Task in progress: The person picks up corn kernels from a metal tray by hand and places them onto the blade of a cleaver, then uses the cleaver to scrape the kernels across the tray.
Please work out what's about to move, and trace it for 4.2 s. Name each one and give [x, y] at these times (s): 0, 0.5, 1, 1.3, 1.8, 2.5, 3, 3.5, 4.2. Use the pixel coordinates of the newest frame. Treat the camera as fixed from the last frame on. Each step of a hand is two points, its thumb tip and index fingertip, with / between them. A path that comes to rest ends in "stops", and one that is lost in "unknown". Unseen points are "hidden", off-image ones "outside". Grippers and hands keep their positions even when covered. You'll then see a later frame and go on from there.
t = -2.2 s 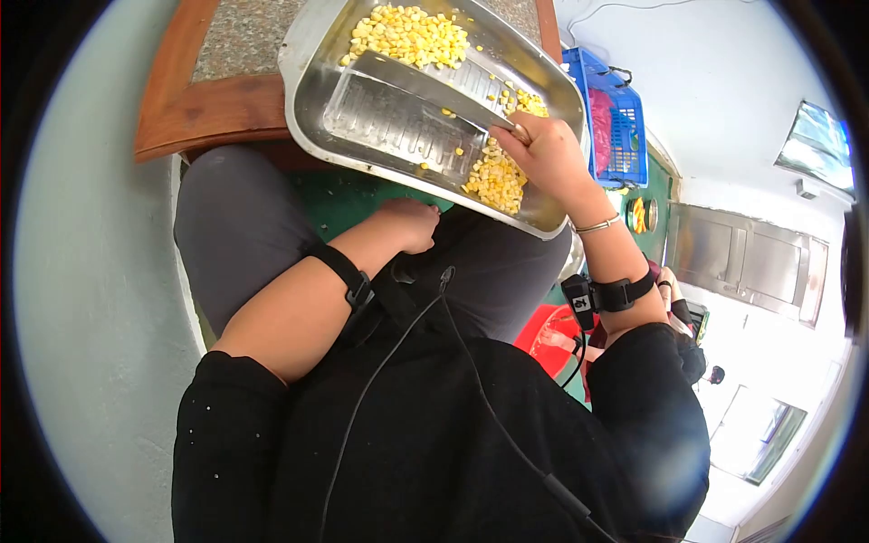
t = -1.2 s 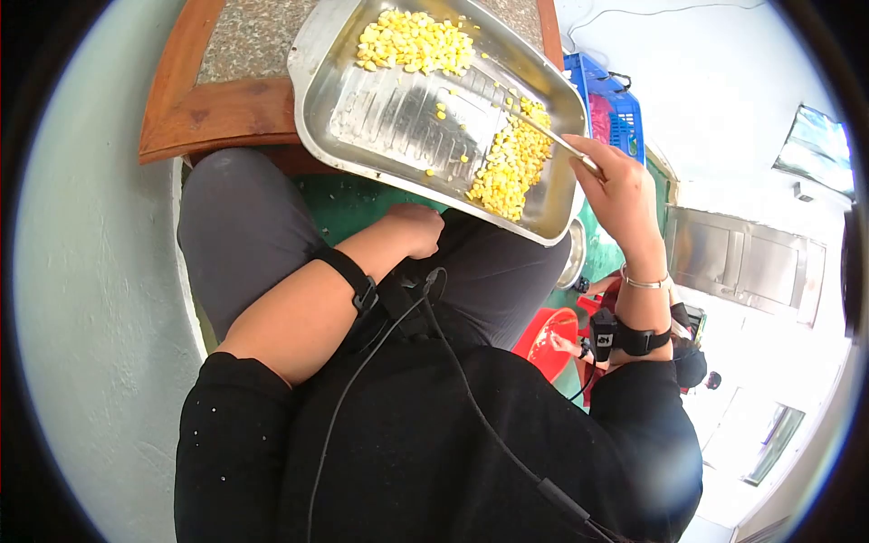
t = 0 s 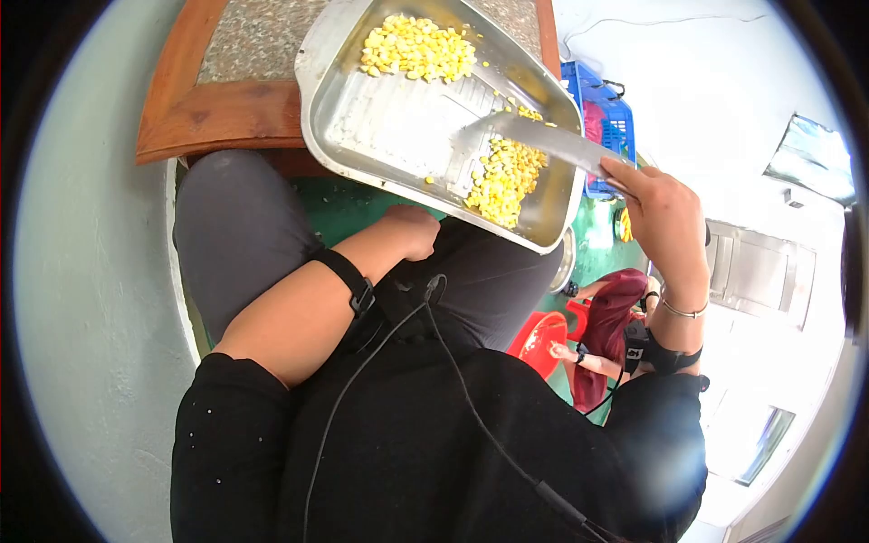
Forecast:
steel cleaver: [557, 143] [523, 126] [527, 148] [510, 133] [503, 131] [500, 136] [518, 156] [510, 155] [508, 153]
right hand: [630, 187]/[611, 162] [597, 185]/[586, 159] [586, 210]/[584, 190] [566, 195]/[569, 181] [554, 194]/[560, 180] [543, 195]/[548, 195] [567, 220]/[569, 212] [558, 217]/[562, 212] [553, 216]/[561, 219]

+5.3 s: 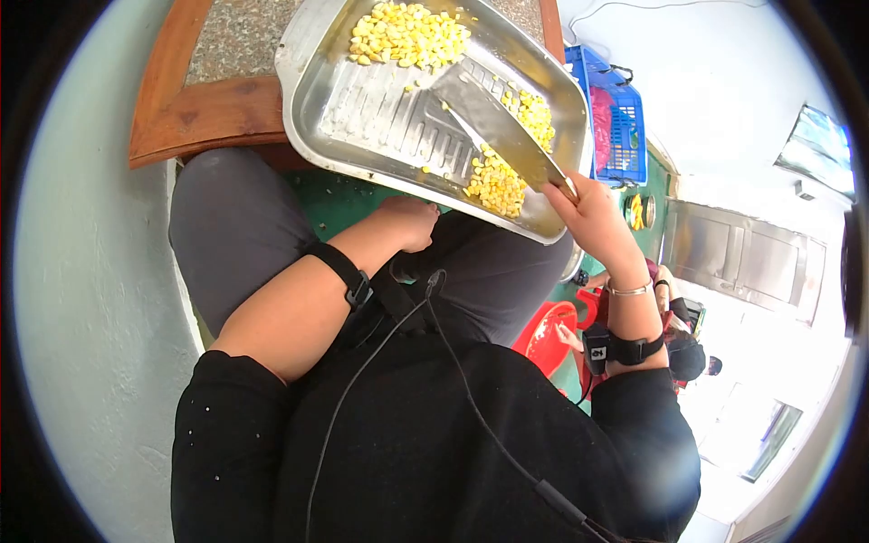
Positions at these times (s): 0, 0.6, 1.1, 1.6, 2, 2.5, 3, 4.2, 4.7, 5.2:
steel cleaver: [502, 132] [485, 127] [507, 110] [546, 116] [512, 121] [499, 112] [533, 127] [504, 142] [520, 109] [515, 120]
right hand: [549, 189]/[557, 190] [564, 185]/[543, 148] [583, 177]/[573, 146] [609, 191]/[600, 162] [585, 182]/[575, 151] [557, 178]/[551, 151] [582, 206]/[582, 189] [548, 199]/[554, 197] [566, 168]/[570, 159] [565, 190]/[568, 175]

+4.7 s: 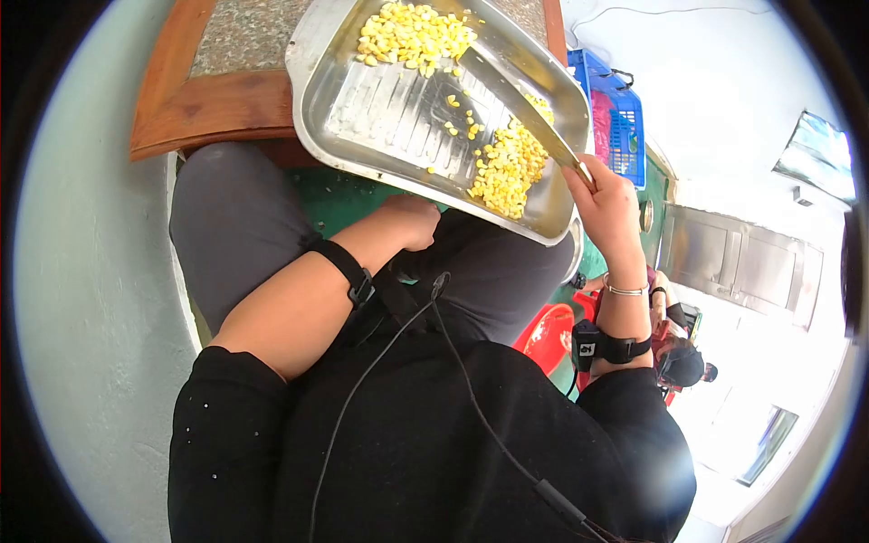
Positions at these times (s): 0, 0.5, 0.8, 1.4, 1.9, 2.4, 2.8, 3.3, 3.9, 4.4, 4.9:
steel cleaver: [524, 111] [519, 122] [506, 127] [497, 125] [503, 133] [534, 134] [500, 102] [500, 118] [514, 133] [487, 130] [488, 129]
right hand: [568, 171]/[573, 162] [567, 193]/[571, 178] [555, 190]/[559, 182] [544, 192]/[549, 181] [548, 202]/[552, 198] [590, 206]/[587, 180] [579, 162]/[563, 130] [568, 179]/[556, 144] [567, 217]/[566, 194] [537, 208]/[541, 187] [536, 207]/[537, 189]

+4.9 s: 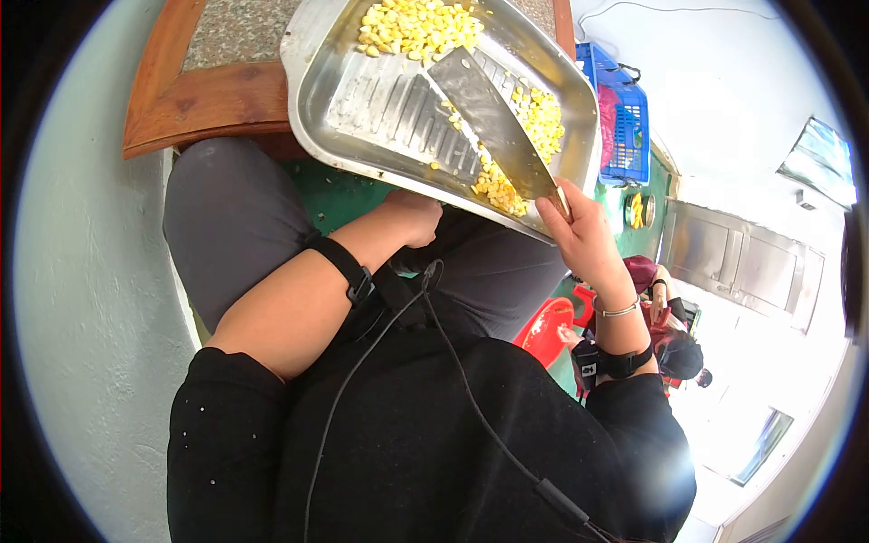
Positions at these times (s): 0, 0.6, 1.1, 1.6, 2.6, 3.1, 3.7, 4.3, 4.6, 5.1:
steel cleaver: [494, 124] [494, 126] [483, 109] [496, 128] [506, 122] [502, 121] [523, 142] [544, 122] [520, 101] [513, 139]
right hand: [542, 206]/[543, 187] [540, 205]/[549, 209] [529, 190]/[532, 181] [543, 207]/[544, 194] [555, 199]/[558, 187] [548, 198]/[551, 192] [566, 211]/[569, 209] [573, 199]/[575, 192] [567, 165]/[565, 139] [591, 201]/[577, 164]

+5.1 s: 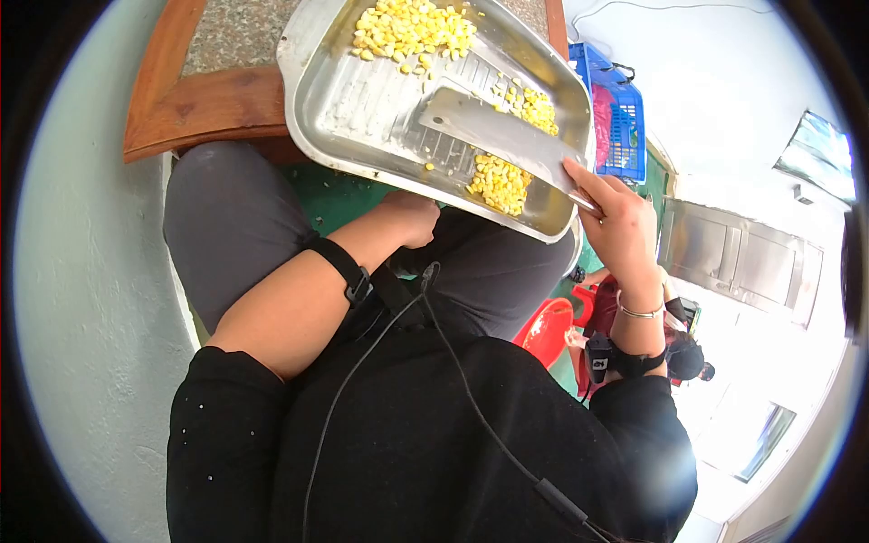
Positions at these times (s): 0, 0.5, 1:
steel cleaver: [506, 138] [498, 129] [488, 129]
right hand: [585, 198]/[570, 162] [552, 203]/[554, 189] [540, 201]/[542, 188]

